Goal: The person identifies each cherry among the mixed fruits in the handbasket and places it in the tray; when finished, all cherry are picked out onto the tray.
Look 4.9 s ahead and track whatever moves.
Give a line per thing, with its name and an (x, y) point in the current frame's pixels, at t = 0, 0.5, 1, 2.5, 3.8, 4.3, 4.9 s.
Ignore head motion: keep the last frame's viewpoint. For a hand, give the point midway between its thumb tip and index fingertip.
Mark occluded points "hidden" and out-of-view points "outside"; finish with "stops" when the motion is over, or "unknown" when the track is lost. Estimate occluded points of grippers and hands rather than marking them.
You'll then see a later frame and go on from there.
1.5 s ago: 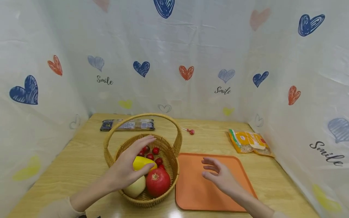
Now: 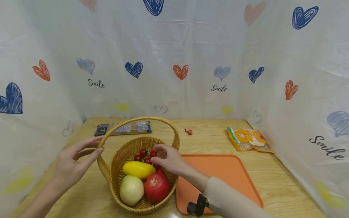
dark red cherry: (156, 165) (156, 165) (156, 165) (153, 156) (187, 162) (197, 155) (190, 161)
right hand: (149, 155) (147, 157) (148, 156) (149, 155) (182, 162) (194, 154) (187, 161)

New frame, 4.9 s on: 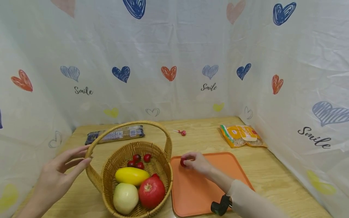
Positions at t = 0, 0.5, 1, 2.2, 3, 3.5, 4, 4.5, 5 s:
right hand: (181, 162) (181, 165) (180, 166) (187, 154) (157, 167) (140, 164) (140, 157) (140, 158) (137, 159)

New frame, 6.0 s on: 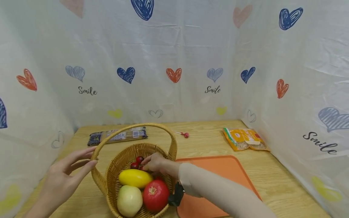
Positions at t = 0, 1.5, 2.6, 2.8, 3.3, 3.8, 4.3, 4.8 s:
dark red cherry: (141, 167) (150, 167) (186, 166) (195, 162) (214, 157) (211, 161) (210, 166) (209, 167)
right hand: (139, 170) (145, 168) (181, 166) (191, 162) (210, 156) (208, 161) (207, 167) (206, 167)

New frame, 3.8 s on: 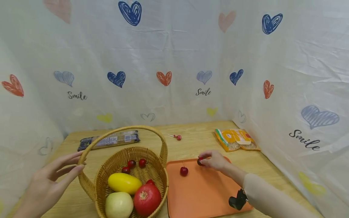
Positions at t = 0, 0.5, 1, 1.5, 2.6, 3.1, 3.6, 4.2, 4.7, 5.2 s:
right hand: (198, 162) (198, 168) (197, 168) (201, 161) (170, 168) (147, 171) (128, 168) (125, 159) (122, 161) (120, 164)

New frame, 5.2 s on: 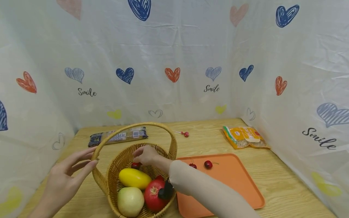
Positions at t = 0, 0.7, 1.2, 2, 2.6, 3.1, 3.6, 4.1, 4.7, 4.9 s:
dark red cherry: (135, 165) hidden hidden (144, 165) (147, 172) (158, 173) (178, 169) (200, 161) (218, 156) (222, 155)
right hand: (129, 160) (132, 172) (137, 173) (138, 167) (142, 172) (152, 173) (173, 170) (196, 159) (215, 154) (219, 154)

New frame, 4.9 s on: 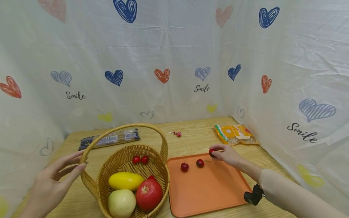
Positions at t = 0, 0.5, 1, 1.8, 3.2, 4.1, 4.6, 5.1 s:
dark red cherry: (213, 153) (215, 155) (215, 159) (215, 161) hidden (213, 162) stops
right hand: (210, 152) (213, 155) (213, 160) (213, 160) (194, 155) (162, 165) (135, 163) (127, 154)

